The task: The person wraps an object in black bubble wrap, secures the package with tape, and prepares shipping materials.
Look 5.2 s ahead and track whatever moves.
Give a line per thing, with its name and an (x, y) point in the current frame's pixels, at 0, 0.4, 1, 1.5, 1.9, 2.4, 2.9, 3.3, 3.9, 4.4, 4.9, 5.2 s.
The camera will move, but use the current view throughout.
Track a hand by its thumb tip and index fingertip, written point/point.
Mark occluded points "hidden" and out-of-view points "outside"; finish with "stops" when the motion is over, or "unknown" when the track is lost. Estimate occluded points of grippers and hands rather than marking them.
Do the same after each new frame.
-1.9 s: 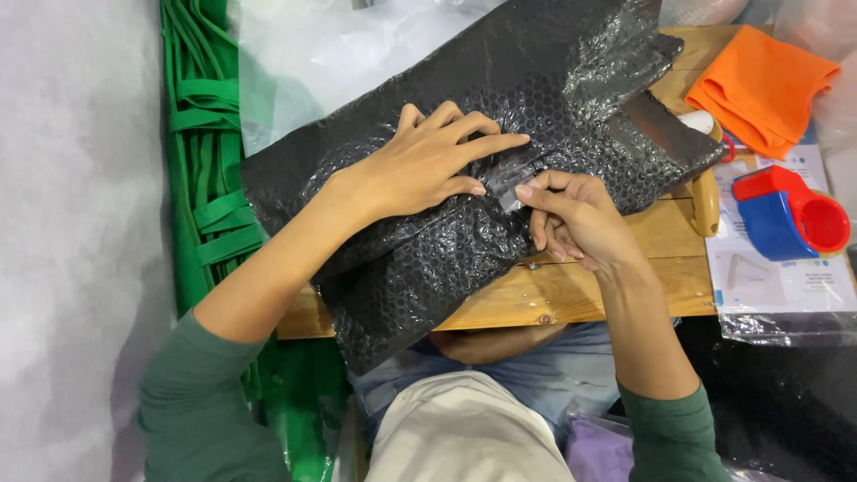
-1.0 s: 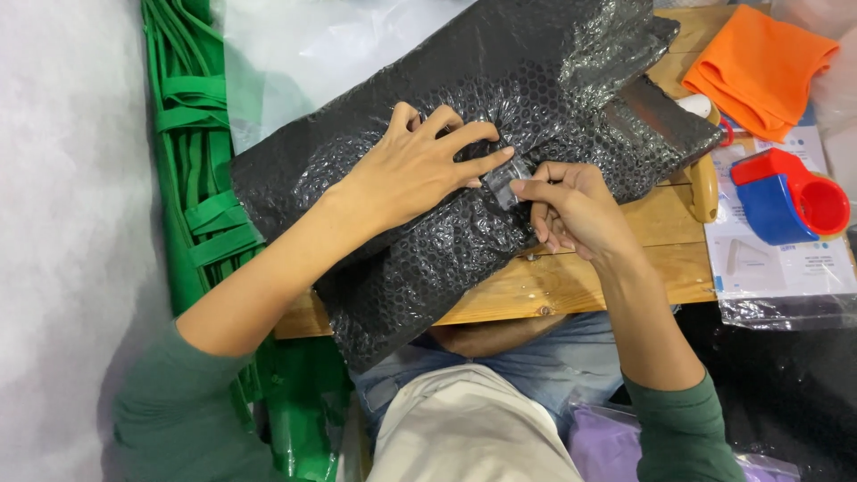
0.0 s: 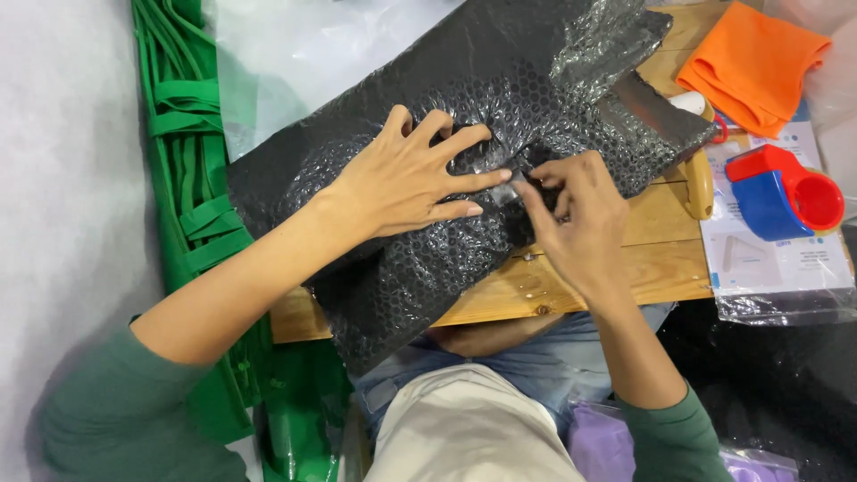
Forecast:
black bubble-wrapped package: (469, 158) (471, 157) (464, 154) (474, 194) (454, 200) (440, 142) (442, 147) (435, 150) (440, 142) (447, 150) (447, 153) (458, 159)
short strip of clear tape: (503, 185) (505, 173) (505, 173) (544, 180) (500, 179) (466, 89) (476, 96) (471, 95) (471, 84) (489, 98) (495, 100) (514, 108)
left hand: (477, 209)/(510, 168) (484, 236)/(515, 185) (310, 109)/(290, 70) (386, 228)/(343, 182) (423, 329)/(352, 302) (384, 245)/(335, 231) (393, 318)/(361, 288) (375, 303)/(377, 302) (476, 332)/(458, 312) (512, 216)/(512, 191) (521, 223)/(509, 194) (521, 202)/(508, 185)
right hand: (516, 184)/(535, 178) (514, 217)/(525, 174) (565, 233)/(591, 239) (520, 228)/(563, 199) (530, 223)/(549, 161) (540, 144)/(540, 94) (554, 324)/(579, 234) (533, 277)/(548, 271) (573, 263)/(589, 251) (578, 263)/(588, 265) (557, 275)/(560, 269) (565, 286)/(573, 244)

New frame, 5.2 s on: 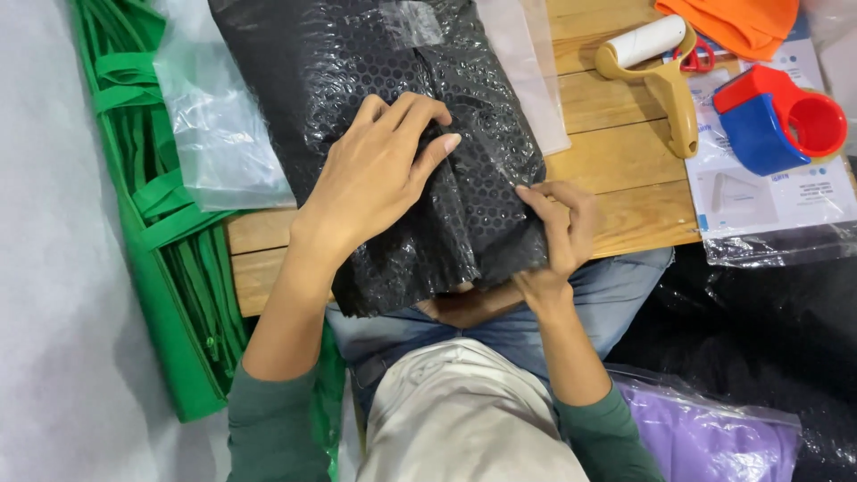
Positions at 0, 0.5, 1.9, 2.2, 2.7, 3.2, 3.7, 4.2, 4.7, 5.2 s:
black bubble-wrapped package: (384, 100) (383, 95) (379, 94) (371, 91) (370, 91) (368, 92) (375, 82) (366, 86) (374, 87) (381, 86)
left hand: (454, 142)/(444, 126) (450, 142)/(437, 131) (409, 169)/(436, 156) (429, 201)/(443, 160) (445, 209)/(447, 202) (453, 211)/(441, 162) (327, 257)/(314, 201) (339, 248)/(313, 193) (347, 217)/(317, 195) (342, 215)/(358, 231)
right hand: (513, 231)/(524, 187) (485, 245)/(504, 220) (490, 234)/(479, 221) (500, 234)/(472, 205) (465, 211)/(484, 172) (458, 231)/(495, 224) (463, 225)/(497, 217) (475, 219)/(510, 207) (468, 226)/(493, 210) (448, 231)/(467, 214)

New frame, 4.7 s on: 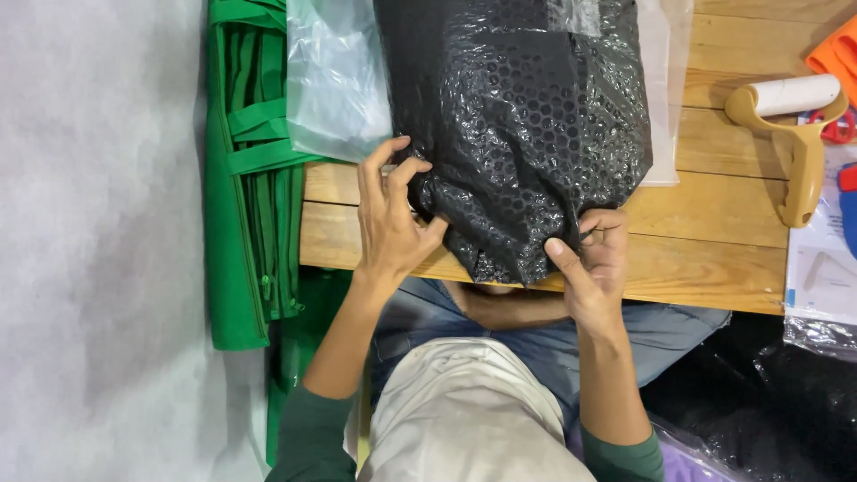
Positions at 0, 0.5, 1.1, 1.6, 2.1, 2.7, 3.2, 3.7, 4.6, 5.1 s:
black bubble-wrapped package: (516, 74) (520, 74) (517, 80) (511, 73) (512, 74) (516, 68) (518, 65) (517, 70) (529, 86) (532, 88)
short strip of clear tape: (574, 15) (575, 18) (574, 26) (575, 21) (576, 21) (581, 16) (582, 17) (571, 39) (600, 75) (598, 87)
left hand: (440, 197)/(427, 169) (437, 195)/(446, 214) (479, 279)/(483, 248) (513, 286)/(500, 255) (510, 275)/(503, 269) (532, 251)/(523, 249) (529, 234)/(530, 226) (522, 258)/(516, 244) (483, 256)/(483, 250) (491, 238)/(481, 231)
right hand: (558, 240)/(590, 232) (534, 239)/(561, 228) (538, 211)/(545, 212) (540, 223)/(541, 200) (514, 211)/(546, 217) (541, 278)/(552, 241) (551, 240)/(555, 222) (560, 256)/(573, 229) (573, 256)/(547, 251) (560, 256)/(555, 249)

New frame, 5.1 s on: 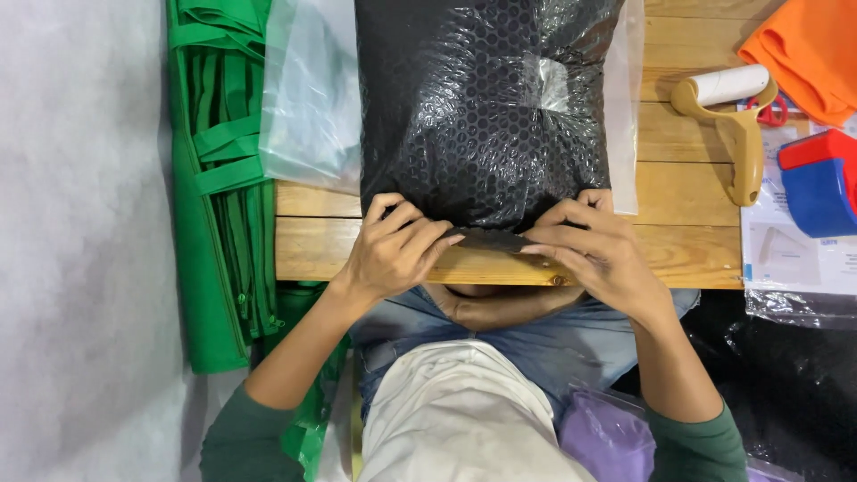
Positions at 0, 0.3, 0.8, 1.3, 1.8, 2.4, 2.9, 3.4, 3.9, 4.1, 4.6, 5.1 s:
black bubble-wrapped package: (485, 88) (487, 87) (484, 91) (489, 92) (486, 92) (481, 86) (479, 87) (464, 80) (447, 37) stops
red and blue tape dispenser: (823, 182) (823, 182) (823, 182) (823, 182) (823, 182) (823, 182) (823, 182) (823, 182) (823, 182) (833, 177) (808, 20) (720, 32)
left hand: (461, 234)/(450, 229) (457, 231)/(455, 226) (456, 224)/(433, 215) (533, 238)/(522, 204) (502, 215)/(499, 210) (481, 201)/(501, 209) (564, 177)/(590, 166) outside/(741, 10) outside outside outside outside
right hand: (527, 246)/(522, 239) (530, 232)/(523, 228) (524, 217)/(541, 204) (532, 221)/(545, 214) (523, 214)/(541, 207) (508, 235)/(516, 202) (530, 228)/(529, 215) (515, 220)/(513, 219) (805, 179)/outside (823, 189)/(849, 195) outside/(852, 1) (736, 59)/(728, 75)

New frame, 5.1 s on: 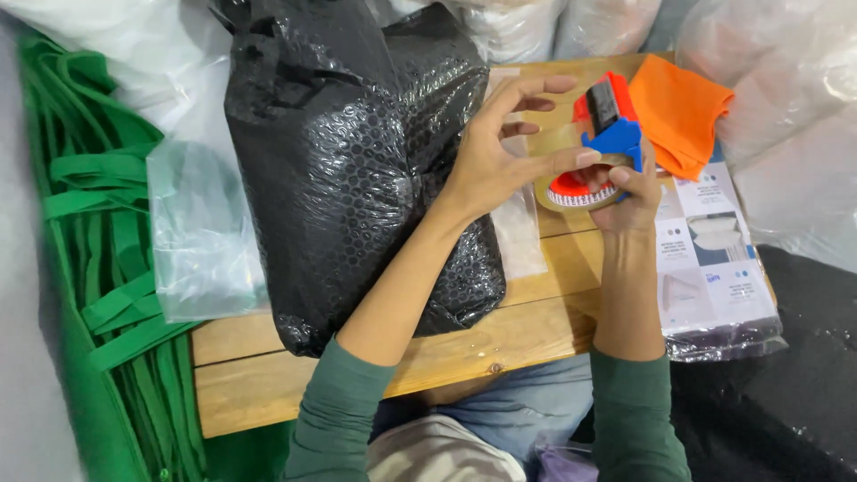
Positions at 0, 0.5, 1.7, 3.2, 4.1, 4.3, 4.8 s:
red and blue tape dispenser: (593, 145) (584, 136) (573, 159) (591, 149) (598, 156) (594, 155) (594, 166)
left hand: (584, 149)/(568, 89) (578, 138)/(564, 98) (554, 113)/(558, 114) (558, 126)/(556, 127) (564, 135)/(555, 139) (564, 134)/(555, 132) (560, 141)/(559, 139)
right hand: (611, 172)/(608, 178) (575, 170)/(608, 127) (596, 184)/(581, 146) (584, 198)/(619, 143) (586, 197)/(625, 145) (578, 196)/(620, 145) (581, 198)/(619, 162)

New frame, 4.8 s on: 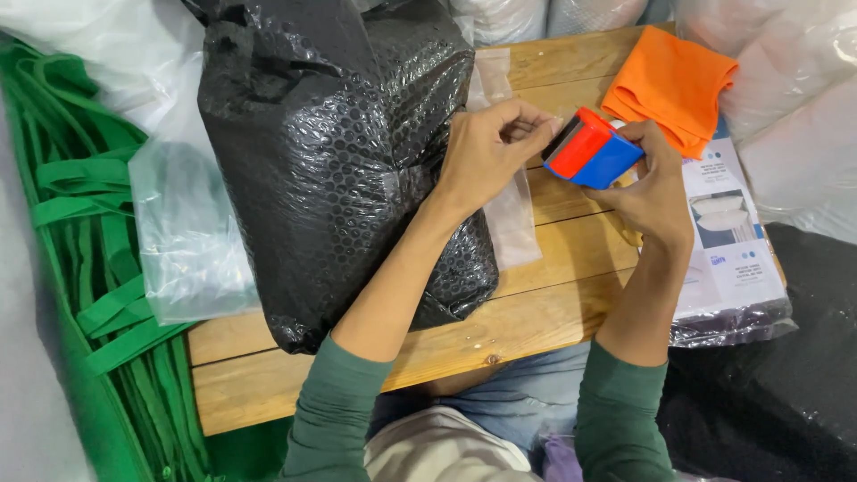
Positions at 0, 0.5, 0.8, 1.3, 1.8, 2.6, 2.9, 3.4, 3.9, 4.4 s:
red and blue tape dispenser: (591, 150) (608, 150) (624, 147) (602, 143) (613, 130) (594, 236) (591, 238) (601, 235) stops
piece of clear tape: (550, 133) (511, 79) (539, 113) (537, 136) (547, 141) (543, 152) (544, 176) (532, 216) (622, 297) (647, 298)
left hand: (552, 127)/(551, 124) (512, 91)/(511, 93) (533, 116)/(532, 108) (531, 127)/(541, 120) (546, 137)/(533, 122) (552, 148)/(528, 133) (544, 166)/(560, 156) (542, 214)/(568, 193) (549, 212)/(565, 177) (548, 213)/(566, 174)
right hand: (578, 183)/(617, 144) (590, 190)/(633, 139) (593, 186)/(644, 144) (571, 177)/(618, 145) (573, 156)/(630, 139) (563, 256)/(605, 235) (563, 254)/(605, 251) (528, 220)/(545, 216) (629, 296)/(635, 296) (653, 303)/(661, 296)

